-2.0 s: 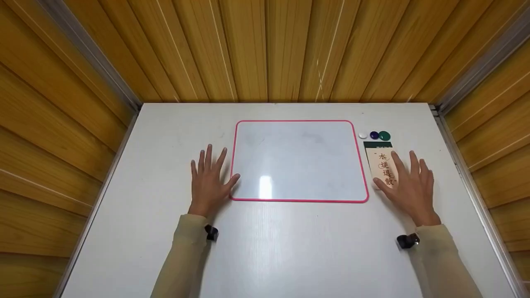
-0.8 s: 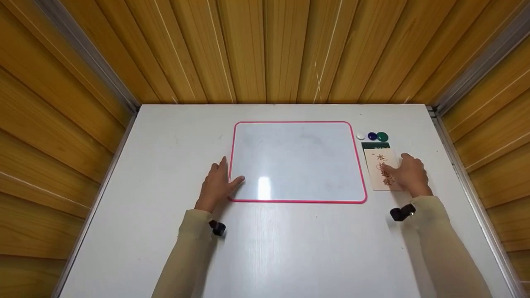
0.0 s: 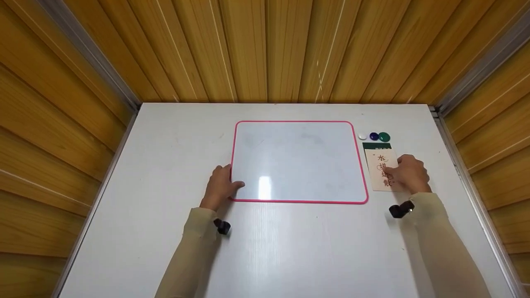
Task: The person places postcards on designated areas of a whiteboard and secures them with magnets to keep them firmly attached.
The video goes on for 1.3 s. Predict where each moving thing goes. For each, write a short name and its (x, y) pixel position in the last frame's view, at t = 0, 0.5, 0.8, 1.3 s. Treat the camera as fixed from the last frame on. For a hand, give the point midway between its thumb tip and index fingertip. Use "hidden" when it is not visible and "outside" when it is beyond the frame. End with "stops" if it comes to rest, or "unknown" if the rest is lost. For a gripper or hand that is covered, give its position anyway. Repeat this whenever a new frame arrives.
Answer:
right hand: (397, 169) (398, 166) (402, 160) (403, 150)

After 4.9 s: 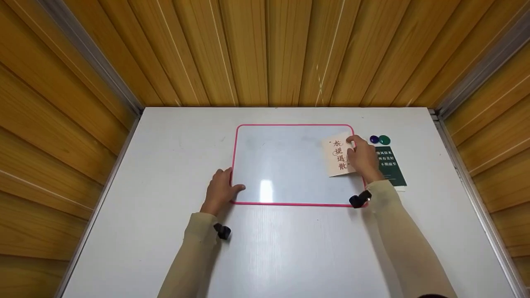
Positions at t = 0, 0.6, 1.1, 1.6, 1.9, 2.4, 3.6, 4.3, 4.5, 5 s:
right hand: (353, 147) (347, 152) (345, 154) (342, 153) (342, 154) (342, 155) (348, 148) (357, 142) (360, 141) (367, 140)

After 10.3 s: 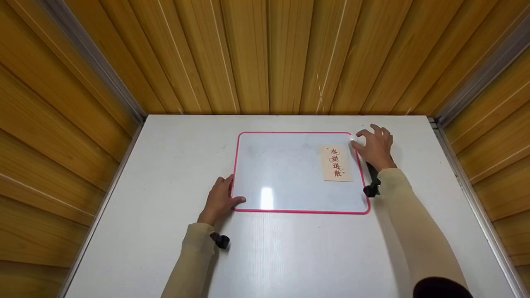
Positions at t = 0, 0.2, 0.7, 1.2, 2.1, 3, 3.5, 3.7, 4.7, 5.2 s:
white round magnet: (353, 137) (350, 137) (341, 136) (335, 138) (332, 141) stops
right hand: (360, 142) (357, 141) (347, 140) (340, 141) (336, 145) (337, 146) (337, 146) (337, 146) (342, 144) (344, 146)

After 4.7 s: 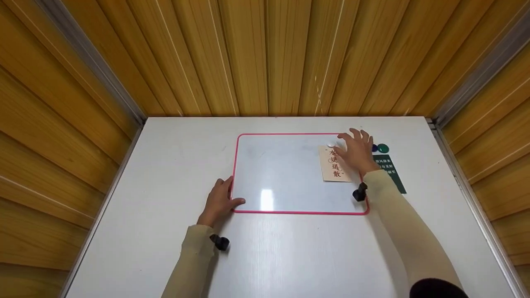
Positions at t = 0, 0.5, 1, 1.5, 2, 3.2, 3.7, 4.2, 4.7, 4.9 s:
dark green postcard: (390, 172) (390, 172) (390, 172) (390, 172) (390, 172) (390, 172) (379, 176) stops
right hand: (340, 145) (342, 147) (349, 149) (360, 154) (368, 158) (380, 168) stops

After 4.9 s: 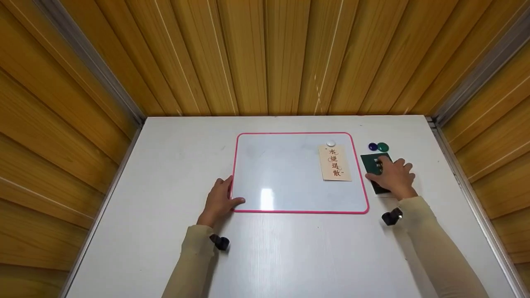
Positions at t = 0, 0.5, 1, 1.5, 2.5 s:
dark green postcard: (378, 173) (377, 171) (378, 170) (377, 168) (374, 162)
right hand: (378, 169) (381, 168) (394, 162) (395, 163) (392, 155)

